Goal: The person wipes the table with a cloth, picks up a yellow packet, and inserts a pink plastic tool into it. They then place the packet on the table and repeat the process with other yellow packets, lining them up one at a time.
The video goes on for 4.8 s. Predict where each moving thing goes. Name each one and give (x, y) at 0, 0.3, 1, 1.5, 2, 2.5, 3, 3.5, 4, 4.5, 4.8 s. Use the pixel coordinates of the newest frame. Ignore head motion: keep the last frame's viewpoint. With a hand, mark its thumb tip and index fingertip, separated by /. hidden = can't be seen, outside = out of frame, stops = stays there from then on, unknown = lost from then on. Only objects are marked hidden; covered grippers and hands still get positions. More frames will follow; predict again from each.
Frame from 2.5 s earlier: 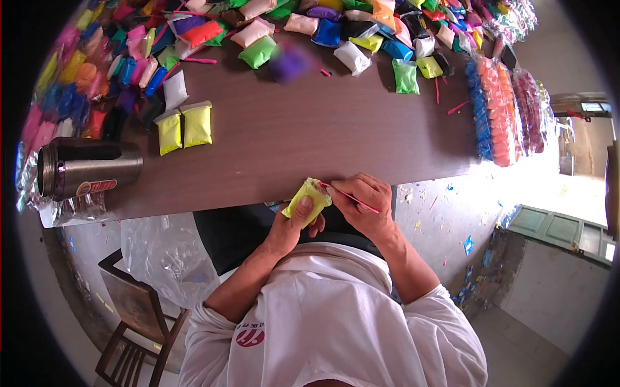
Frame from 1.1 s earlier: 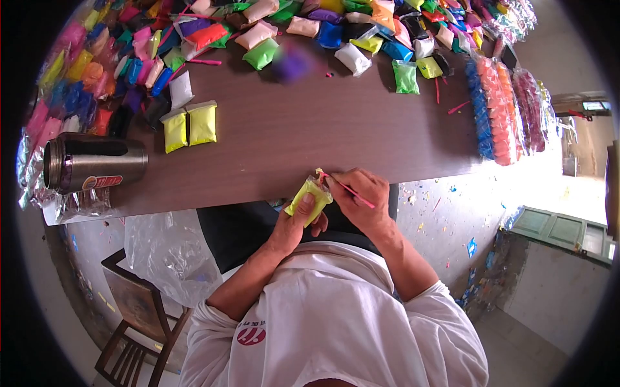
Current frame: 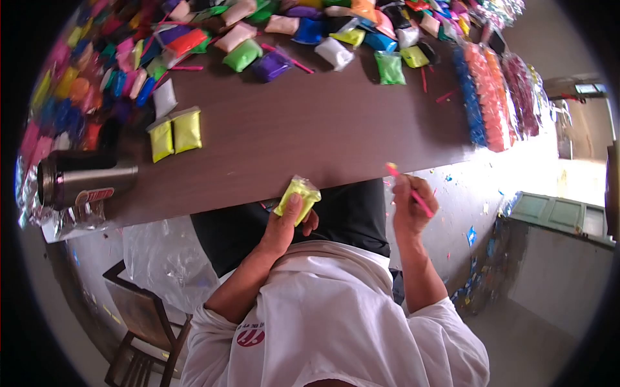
yellow clay packet: (298, 199) (308, 199) (313, 199) stops
pink plastic tool: (411, 191) (431, 189) (450, 191) (450, 186) (450, 176) (479, 182) (380, 189) (364, 180) (354, 177) stops
left hand: (292, 195)/(309, 214) (303, 193)/(309, 220) (309, 193)/(313, 219) (309, 193)/(312, 222) (308, 195)/(312, 220) (312, 193)/(316, 219) (313, 195)/(318, 219) stops
right hand: (399, 179)/(399, 183) (438, 186)/(432, 190) (447, 186)/(445, 181) (454, 183)/(448, 174) (457, 172)/(447, 164) (489, 188)/(483, 175) (378, 186)/(364, 186) (355, 179)/(352, 184) (347, 177)/(350, 183) stops

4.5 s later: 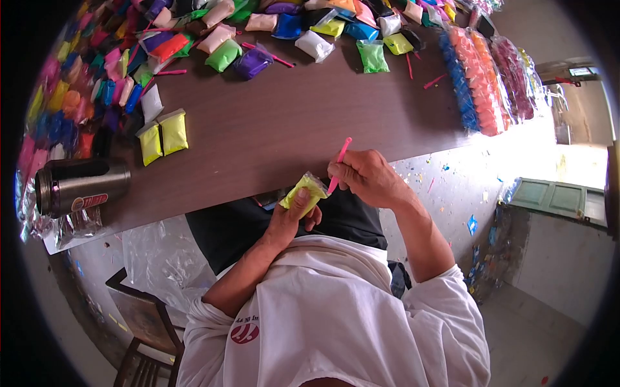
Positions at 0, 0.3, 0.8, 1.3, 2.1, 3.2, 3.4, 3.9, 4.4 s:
pink plastic tool: (339, 165) (337, 166) (380, 161) (436, 168) (453, 169) (367, 188) (356, 183) (340, 182) (337, 187)
right hand: (332, 167)/(335, 173) (329, 169)/(337, 175) (378, 158)/(371, 166) (439, 165)/(434, 162) (452, 162)/(448, 162) (362, 187)/(353, 184) (348, 182)/(343, 181) (328, 185)/(330, 177) (329, 177)/(333, 176)

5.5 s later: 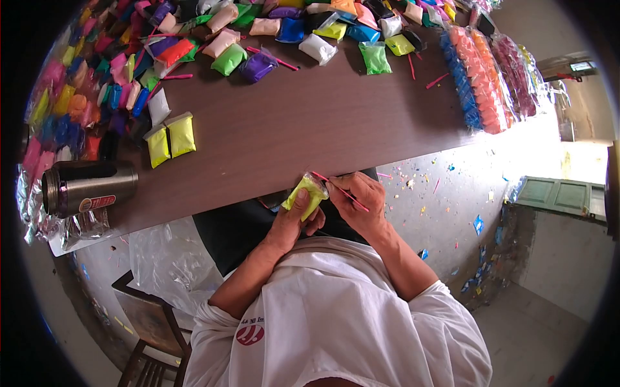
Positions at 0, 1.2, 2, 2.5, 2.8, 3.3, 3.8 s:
yellow clay packet: (305, 195) (307, 196) (310, 196) (305, 199) (304, 200) (291, 206) (300, 205)
pink plastic tool: (340, 191) (343, 196) (355, 197) (432, 182) (437, 179) (338, 197) (404, 192)
left hand: (300, 187)/(315, 210) (301, 188)/(317, 210) (305, 188)/(317, 212) (298, 192)/(310, 218) (296, 193)/(309, 219) (284, 198)/(300, 221) (292, 199)/(306, 222)
right hand: (330, 186)/(336, 186) (333, 190)/(339, 191) (345, 188)/(352, 190) (432, 172)/(425, 178) (439, 171)/(432, 177) (335, 190)/(335, 177) (393, 180)/(398, 168)

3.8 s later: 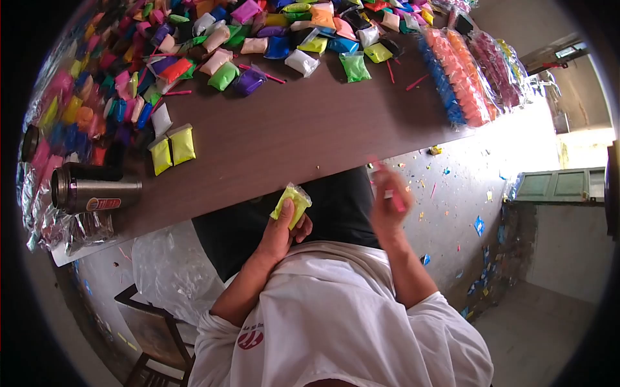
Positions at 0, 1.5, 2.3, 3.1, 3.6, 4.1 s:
pink plastic tool: (388, 186) (473, 182) (409, 165) (408, 173) (424, 124) (415, 83)
left hand: (284, 198)/(299, 221) (274, 205)/(289, 230) (285, 205)/(296, 231) (285, 204)/(295, 229) (290, 205)/(298, 232) (278, 209)/(296, 227)
right hand: (378, 176)/(380, 164) (469, 174)/(479, 162) (395, 169)/(412, 143) (397, 173)/(415, 157) (424, 117)/(432, 97) (339, 182)/(336, 175)

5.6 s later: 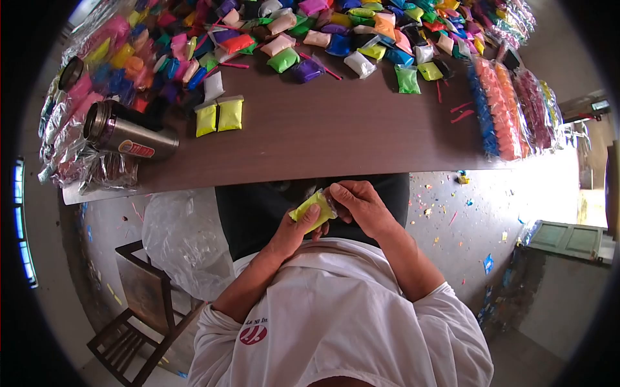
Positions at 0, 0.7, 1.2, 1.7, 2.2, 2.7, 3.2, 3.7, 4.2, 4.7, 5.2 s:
yellow clay packet: (314, 210) (313, 212) (315, 214) (320, 219) (319, 217) (320, 217) outside hidden hidden hidden hidden
yellow clay packet: (373, 51) (373, 51) (373, 51) (373, 51) (373, 51) (373, 51) (373, 51) (373, 51) (370, 47) (359, 136) (321, 173)
left hand: (314, 205)/(327, 217) (314, 208)/(326, 220) (318, 209)/(328, 224) (325, 214)/(331, 230) (321, 212)/(330, 229) (322, 213)/(331, 228) (324, 212)/(320, 238) (321, 198)/(317, 218) (311, 192)/(306, 210) (314, 190)/(311, 211) (287, 190)/(299, 218)
right hand: (332, 187)/(325, 201) (327, 197)/(322, 201) (326, 199)/(322, 201) (326, 200)/(323, 202) (337, 208)/(333, 211) (342, 203)/(333, 210) (470, 44)/(452, 44) (425, 84)/(424, 77) (379, 52)/(379, 48) (374, 125)/(356, 121) (325, 165)/(315, 158)

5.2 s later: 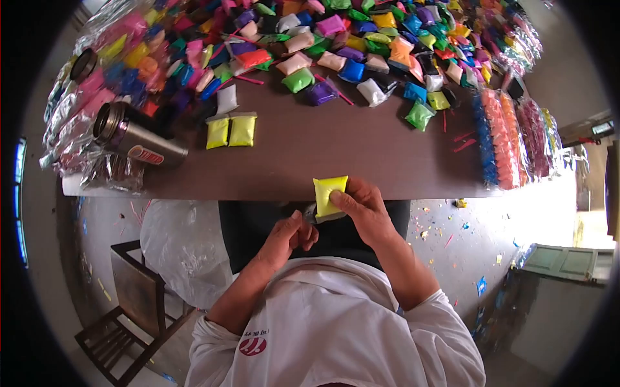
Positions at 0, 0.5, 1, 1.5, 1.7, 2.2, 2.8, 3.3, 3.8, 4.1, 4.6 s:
yellow clay packet: (330, 197) (313, 220) (305, 148) (272, 130) (273, 125) (269, 123) (275, 127) stops
yellow clay packet: (438, 101) (438, 101) (438, 101) (438, 101) (438, 101) (438, 101) (438, 101) (437, 98) (451, 105) (396, 159) (367, 199)
left hand: (295, 211)/(304, 238) (303, 222)/(320, 242) (274, 187)/(276, 220) (240, 168)/(245, 201) (236, 168)/(241, 199) (243, 163)/(244, 192) (248, 165)/(249, 191) (258, 165)/(257, 194) (258, 171)/(257, 198) (314, 186)/(316, 217) (349, 190)/(361, 212)
right hand: (335, 191)/(326, 183) (314, 223)/(310, 220) (310, 143)/(307, 138) (269, 112)/(263, 104) (293, 111)/(291, 102) (272, 138)/(273, 119) (315, 115)/(316, 106) (434, 107)/(442, 96) (464, 107)/(457, 105) (419, 150)/(406, 155) (388, 186)/(388, 183)

